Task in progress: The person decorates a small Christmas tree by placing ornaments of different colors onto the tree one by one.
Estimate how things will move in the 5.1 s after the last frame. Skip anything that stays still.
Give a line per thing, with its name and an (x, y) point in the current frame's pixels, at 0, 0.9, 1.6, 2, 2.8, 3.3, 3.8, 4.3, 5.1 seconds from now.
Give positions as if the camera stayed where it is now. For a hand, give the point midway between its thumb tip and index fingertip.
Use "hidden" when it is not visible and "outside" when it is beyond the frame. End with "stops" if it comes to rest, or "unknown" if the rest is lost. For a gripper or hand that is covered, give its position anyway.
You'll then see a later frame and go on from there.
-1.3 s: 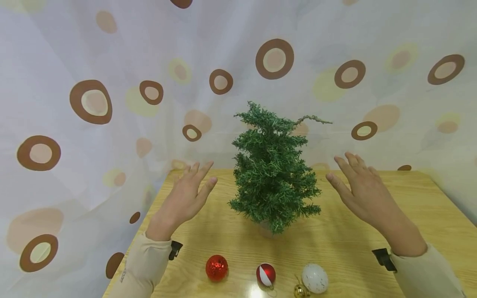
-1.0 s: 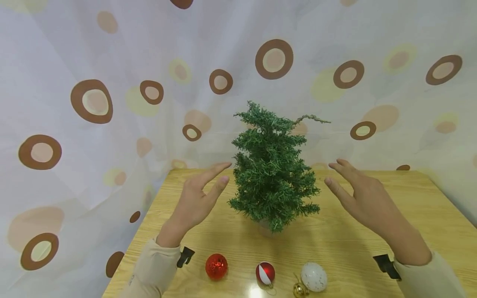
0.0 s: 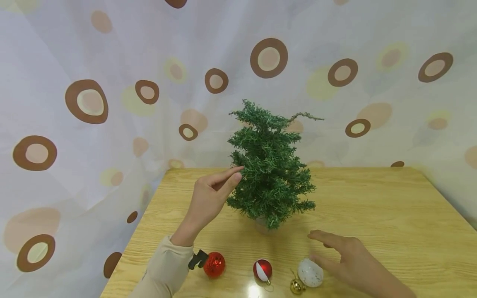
white speckled ball ornament: (310, 272) (310, 271) (312, 261) (314, 249) (310, 227) (307, 222) (302, 222) (297, 225) (292, 225)
left hand: (248, 172) (247, 172) (247, 171) (247, 171) (248, 171) (242, 169) (260, 185) (290, 203) (280, 191)
right hand: (310, 240) (306, 265) (307, 257) (310, 246) (312, 228) (309, 222) (308, 224) (301, 229) (298, 229)

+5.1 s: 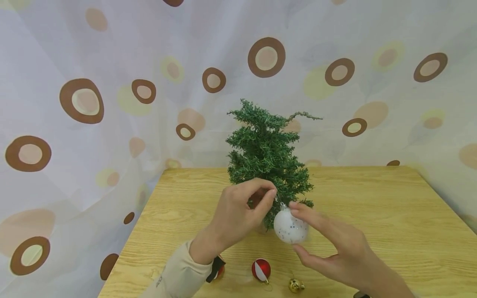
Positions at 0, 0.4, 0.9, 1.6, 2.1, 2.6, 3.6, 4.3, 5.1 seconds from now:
white speckled ball ornament: (291, 225) (286, 226) (289, 222) (288, 213) (285, 211) (290, 219) stops
left hand: (279, 191) (283, 194) (285, 194) (281, 188) (279, 183) (281, 189) (248, 166) stops
right hand: (297, 228) (293, 231) (291, 201) (291, 188) (291, 183) (290, 190) (288, 193) (294, 193) (306, 224)

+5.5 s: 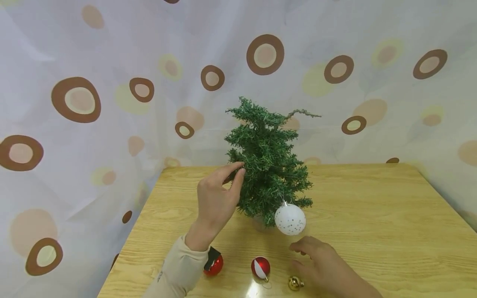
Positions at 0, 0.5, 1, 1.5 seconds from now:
right hand: (292, 252) (289, 271) (293, 279) (293, 278)

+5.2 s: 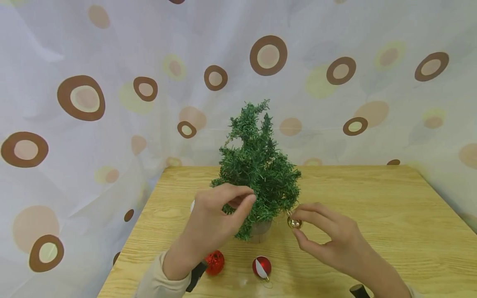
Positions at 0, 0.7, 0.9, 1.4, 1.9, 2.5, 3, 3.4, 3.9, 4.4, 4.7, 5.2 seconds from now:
small gold ball ornament: (294, 221) (288, 213) (288, 213) (284, 221) (277, 225) (275, 226) (273, 229) (271, 230) (269, 229) (271, 227) (269, 228) (267, 229)
left hand: (259, 196) (279, 213) (282, 216) (277, 204) (280, 208) (278, 213) (273, 214) (272, 215) (265, 216) (266, 212) (265, 214) (268, 215)
right hand: (296, 223) (291, 216) (291, 215) (288, 222) (285, 218) (279, 217) (275, 220) (274, 220) (275, 218) (277, 212) (278, 214) (276, 218)

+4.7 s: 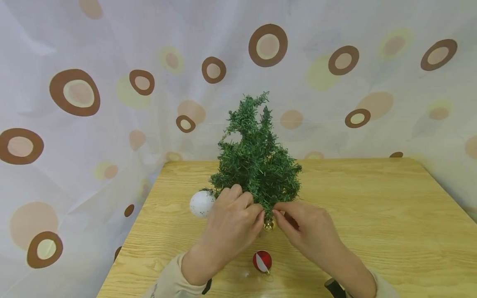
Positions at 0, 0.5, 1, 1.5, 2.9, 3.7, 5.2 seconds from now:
small green Christmas tree: (255, 163) (255, 163) (255, 163) (255, 163) (255, 163) (255, 163) (240, 162)
small gold ball ornament: (269, 223) (267, 225) (267, 224) (266, 224) (217, 212) stops
left hand: (265, 209) (268, 211) (257, 192) (236, 176) (233, 175) (232, 175) (218, 151)
right hand: (278, 210) (276, 214) (276, 214) (276, 214) (270, 253) (264, 258) (264, 259)

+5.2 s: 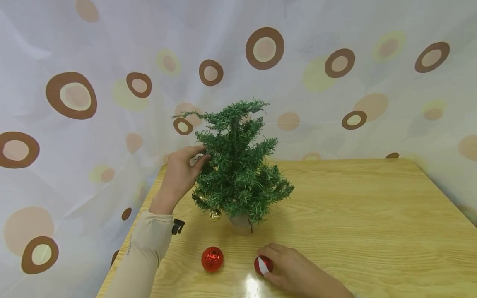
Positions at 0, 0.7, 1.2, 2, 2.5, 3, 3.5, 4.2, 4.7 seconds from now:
red and white striped ball ornament: (264, 265) (263, 262) (264, 248) (265, 228) (267, 214) (270, 210) (266, 217) (264, 234) (273, 219)
left hand: (216, 153) (210, 155) (209, 163) (235, 192) (256, 220) (258, 221) (260, 209) (266, 209) (266, 202)
right hand: (263, 261) (265, 262) (268, 245) (272, 226) (275, 212) (277, 207) (272, 217) (266, 218) (276, 203)

